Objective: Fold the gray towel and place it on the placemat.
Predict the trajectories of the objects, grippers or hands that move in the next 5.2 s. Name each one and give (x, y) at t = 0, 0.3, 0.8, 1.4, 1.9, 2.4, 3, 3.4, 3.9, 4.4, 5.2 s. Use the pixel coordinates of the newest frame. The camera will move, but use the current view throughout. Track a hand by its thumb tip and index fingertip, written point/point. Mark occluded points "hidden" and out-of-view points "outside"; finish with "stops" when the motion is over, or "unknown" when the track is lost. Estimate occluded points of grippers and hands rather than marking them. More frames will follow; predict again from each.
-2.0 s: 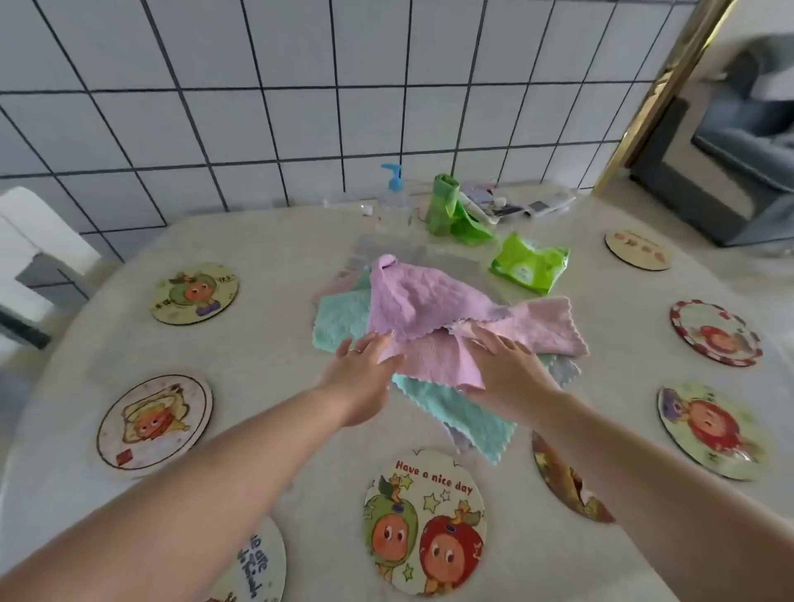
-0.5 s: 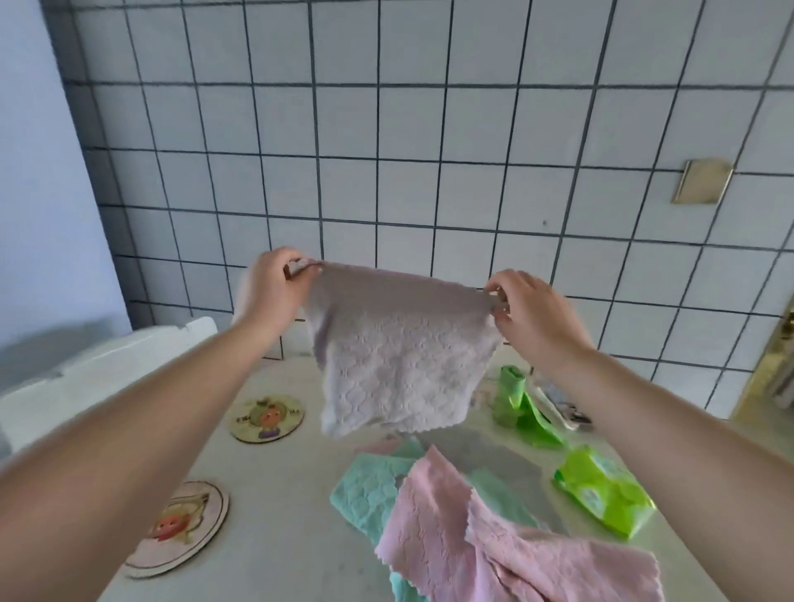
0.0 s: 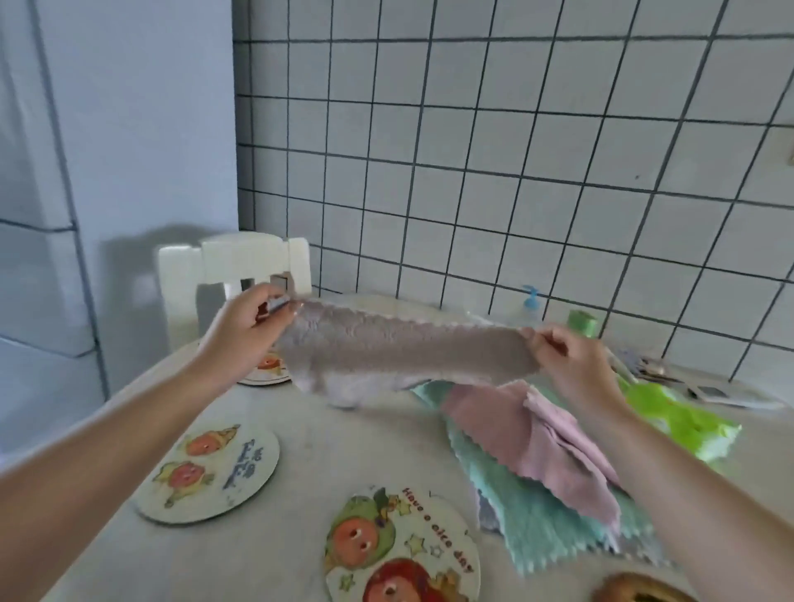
gray towel with purple reverse: (403, 354) (359, 507) (358, 583) (365, 538) (365, 539) (360, 538) (367, 547) (340, 541) (360, 538) (392, 555) (371, 592)
left hand: (300, 305)/(303, 307) (236, 461)/(227, 483) (243, 519)/(215, 535) (273, 472)/(256, 471) (288, 460)/(285, 425) (345, 529)/(355, 473) (331, 555)/(336, 511) outside (334, 592)/(345, 601) (320, 489)/(325, 491) (276, 595)/(342, 546)
right hand: (522, 326)/(519, 351) (496, 476)/(511, 513) (477, 519)/(497, 548) (465, 485)/(474, 501) (457, 467)/(457, 448) (365, 538)/(381, 483) (408, 529)/(426, 477) (366, 475)/(363, 471) (386, 460)/(387, 462) (403, 502)/(383, 469) (406, 594)/(386, 524)

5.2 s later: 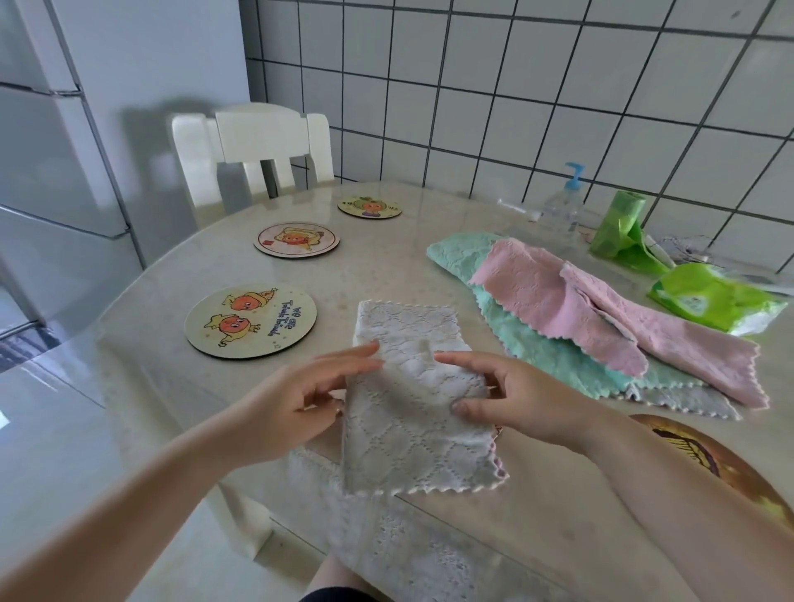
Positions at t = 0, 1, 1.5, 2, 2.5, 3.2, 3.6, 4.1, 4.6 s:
gray towel with purple reverse: (416, 397) (413, 396) (412, 342) (410, 346) (409, 353) (410, 346) (401, 297) (373, 223) (375, 196)
left hand: (330, 403)/(389, 360) (372, 434)/(400, 428) (388, 323)/(345, 270) (384, 326)/(358, 285) (401, 335)/(385, 302) (377, 346)/(373, 309) (355, 295)/(357, 256) (353, 214)/(356, 196) (354, 188)/(364, 174)
right hand: (446, 403)/(427, 351) (476, 450)/(457, 419) (441, 324)/(463, 340) (439, 319)/(451, 287) (411, 335)/(426, 305) (438, 348)/(440, 319) (435, 298)/(437, 272) (400, 225)/(400, 209) (395, 200)/(395, 195)

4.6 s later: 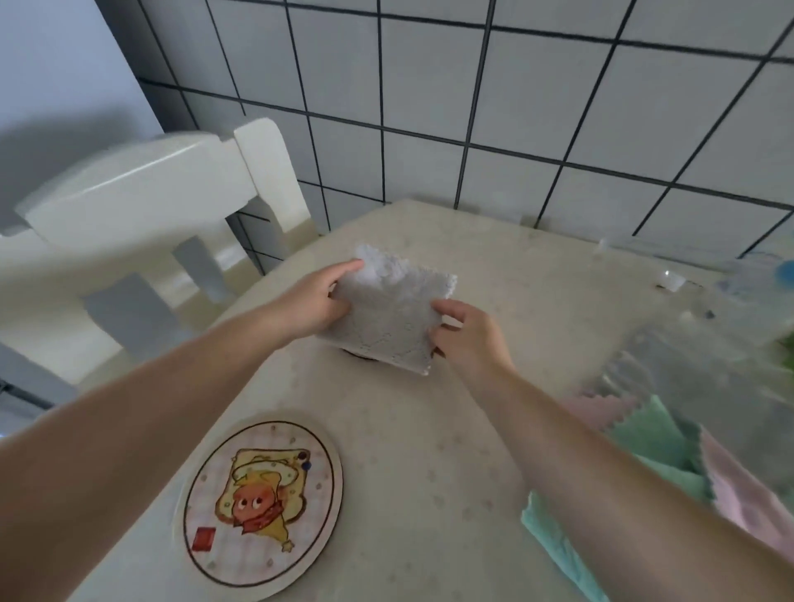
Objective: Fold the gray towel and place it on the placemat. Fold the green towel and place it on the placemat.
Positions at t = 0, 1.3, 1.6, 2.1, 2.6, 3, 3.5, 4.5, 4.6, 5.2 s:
left hand: (348, 301)/(363, 260) (515, 431)/(521, 412) (715, 578)/(722, 547) outside outside unknown
right hand: (431, 336)/(428, 309) (550, 484)/(544, 436) outside outside outside unknown

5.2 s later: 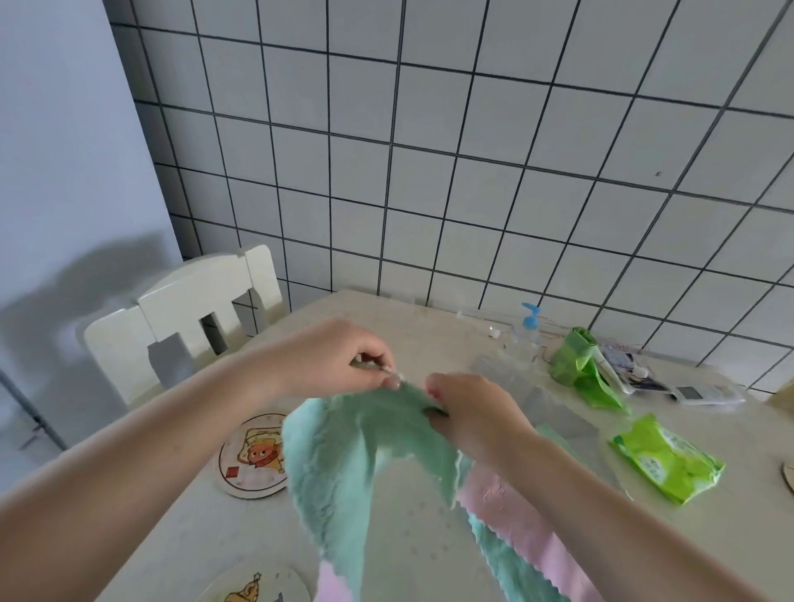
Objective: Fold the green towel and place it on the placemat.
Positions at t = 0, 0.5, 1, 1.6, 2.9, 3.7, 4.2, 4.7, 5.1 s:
green towel with pink reverse: (360, 441) (398, 356) (359, 522) (365, 583) (363, 579) (356, 574) (358, 561) (379, 561) (379, 573)
left hand: (401, 384)/(398, 383) (299, 308)/(305, 301) (248, 560)/(256, 566) (277, 537)/(261, 559) (350, 576)/(351, 536) outside outside (326, 527)/(336, 519) (342, 574)/(344, 517)
right hand: (432, 405)/(437, 410) (482, 314)/(466, 303) (442, 546)/(436, 545) (442, 531)/(442, 542) (369, 579)/(383, 537) (367, 516)/(360, 499) (371, 504)/(370, 497) (403, 521)/(388, 479) (411, 561)/(405, 517)

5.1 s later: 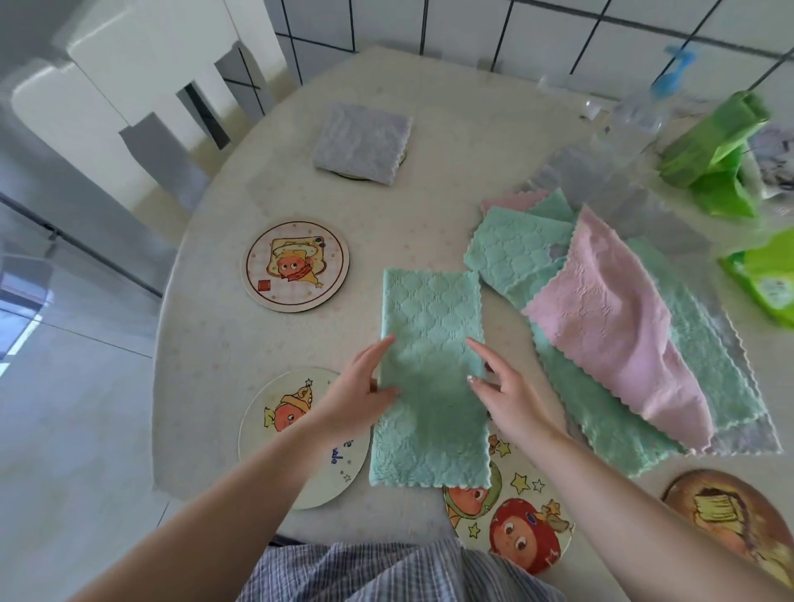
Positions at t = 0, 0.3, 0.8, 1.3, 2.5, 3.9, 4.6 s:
green towel with pink reverse: (431, 379) (432, 386) (427, 402) (435, 336) (429, 346) (300, 265) (294, 252)
left hand: (396, 386)/(394, 334) (375, 405)/(402, 387) (367, 444)/(392, 409) (401, 342)/(386, 358) (420, 358)/(406, 316) (267, 236)/(273, 221) (305, 258)/(302, 231)
right hand: (469, 377)/(463, 336) (478, 422)/(459, 399) (469, 442)/(450, 435) (478, 345)/(482, 368) (438, 351)/(451, 310) (330, 254)/(322, 253) (311, 281)/(305, 240)

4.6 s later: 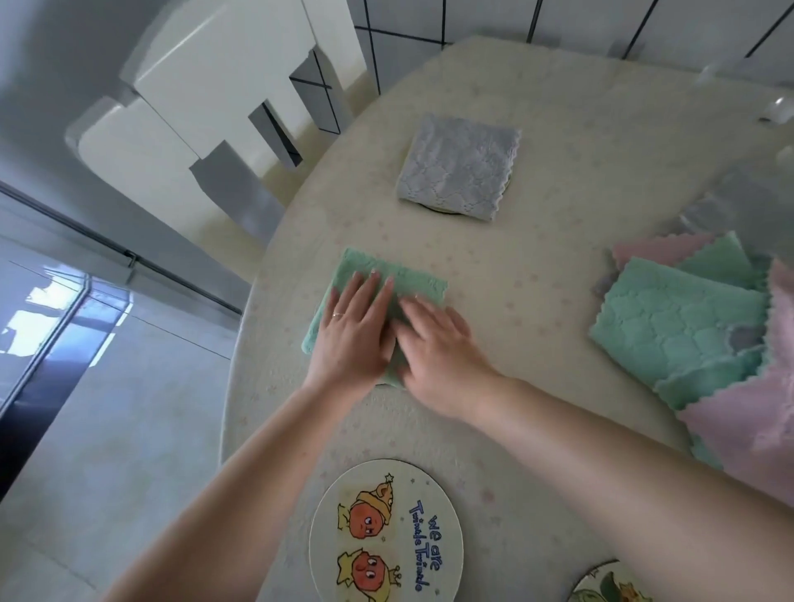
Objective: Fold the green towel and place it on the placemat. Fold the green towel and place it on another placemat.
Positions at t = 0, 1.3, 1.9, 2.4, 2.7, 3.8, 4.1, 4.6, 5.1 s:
green towel with pink reverse: hidden outside outside outside outside (594, 570) (591, 552) (589, 540) (600, 553)
left hand: (389, 323)/(383, 283) (756, 541)/(776, 528) outside outside unknown
right hand: (395, 355)/(389, 300) outside outside unknown

